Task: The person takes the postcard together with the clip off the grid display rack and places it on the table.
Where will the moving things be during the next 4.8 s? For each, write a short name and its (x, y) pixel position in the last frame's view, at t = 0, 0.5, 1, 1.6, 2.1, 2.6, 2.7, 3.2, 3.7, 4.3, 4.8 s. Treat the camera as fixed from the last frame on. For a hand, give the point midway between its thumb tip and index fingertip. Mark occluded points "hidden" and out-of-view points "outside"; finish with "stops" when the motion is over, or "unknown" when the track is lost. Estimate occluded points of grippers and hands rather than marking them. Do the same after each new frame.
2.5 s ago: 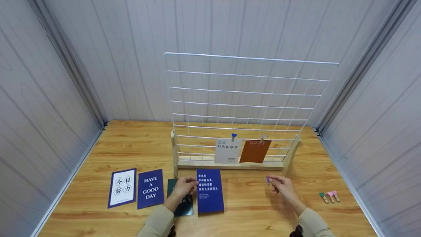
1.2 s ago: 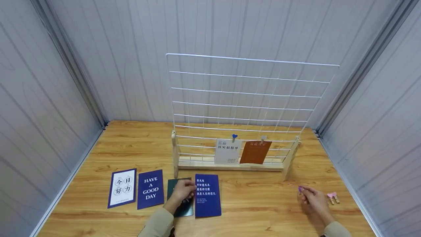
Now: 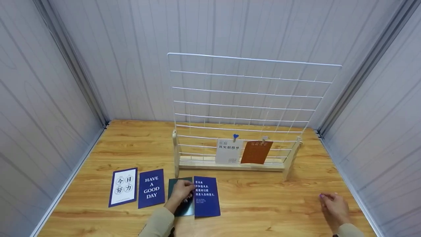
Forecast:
left hand: (193, 185) (192, 185) (192, 186) (191, 181) (192, 173) (196, 172) (197, 172) (199, 170) (201, 171) (206, 170) (210, 167)
right hand: (320, 194) (317, 194) (316, 194) (316, 189) (312, 182) (301, 178) (298, 178) (284, 176) (274, 177) (264, 177) (260, 173)

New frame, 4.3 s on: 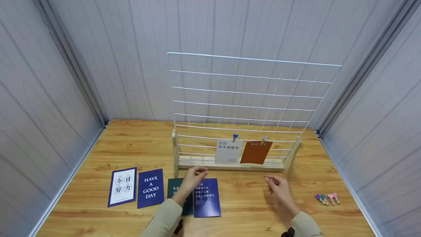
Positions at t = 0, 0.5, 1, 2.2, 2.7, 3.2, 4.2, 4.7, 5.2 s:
left hand: (205, 170) (209, 167) (212, 163) (216, 151) stops
right hand: (263, 177) (260, 173) (252, 164) (241, 140) (237, 137) (234, 135) (232, 133) stops

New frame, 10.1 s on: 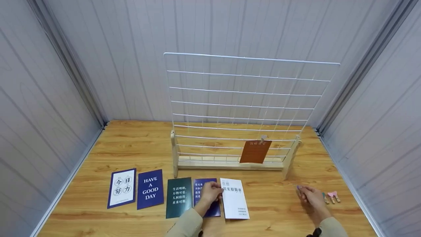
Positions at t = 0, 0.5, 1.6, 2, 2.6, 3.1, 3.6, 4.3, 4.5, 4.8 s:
blue heart clip: (299, 188) (308, 194) (311, 195) (311, 195) (311, 195) (311, 195) hidden hidden hidden hidden
left hand: (221, 187) (220, 188) (218, 181) (217, 177) (221, 170) (226, 166) (228, 161) (237, 155) (239, 153) (241, 149)
right hand: (297, 185) (306, 192) (311, 193) (311, 186) (302, 173) (291, 165) (281, 159) (273, 150) (272, 147) (268, 141)

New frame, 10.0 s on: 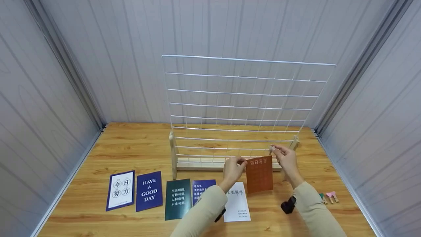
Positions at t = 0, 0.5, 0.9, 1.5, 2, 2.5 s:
orange postcard: (259, 174) (263, 185) (266, 196) (266, 202) stops
white heart clip: (272, 149) (279, 157) (282, 164) (290, 177) (296, 184) (299, 189)
left hand: (245, 161) (247, 168) (250, 176) (249, 182) stops
right hand: (269, 146) (276, 152) (280, 159) (287, 173) (293, 180) (296, 187)

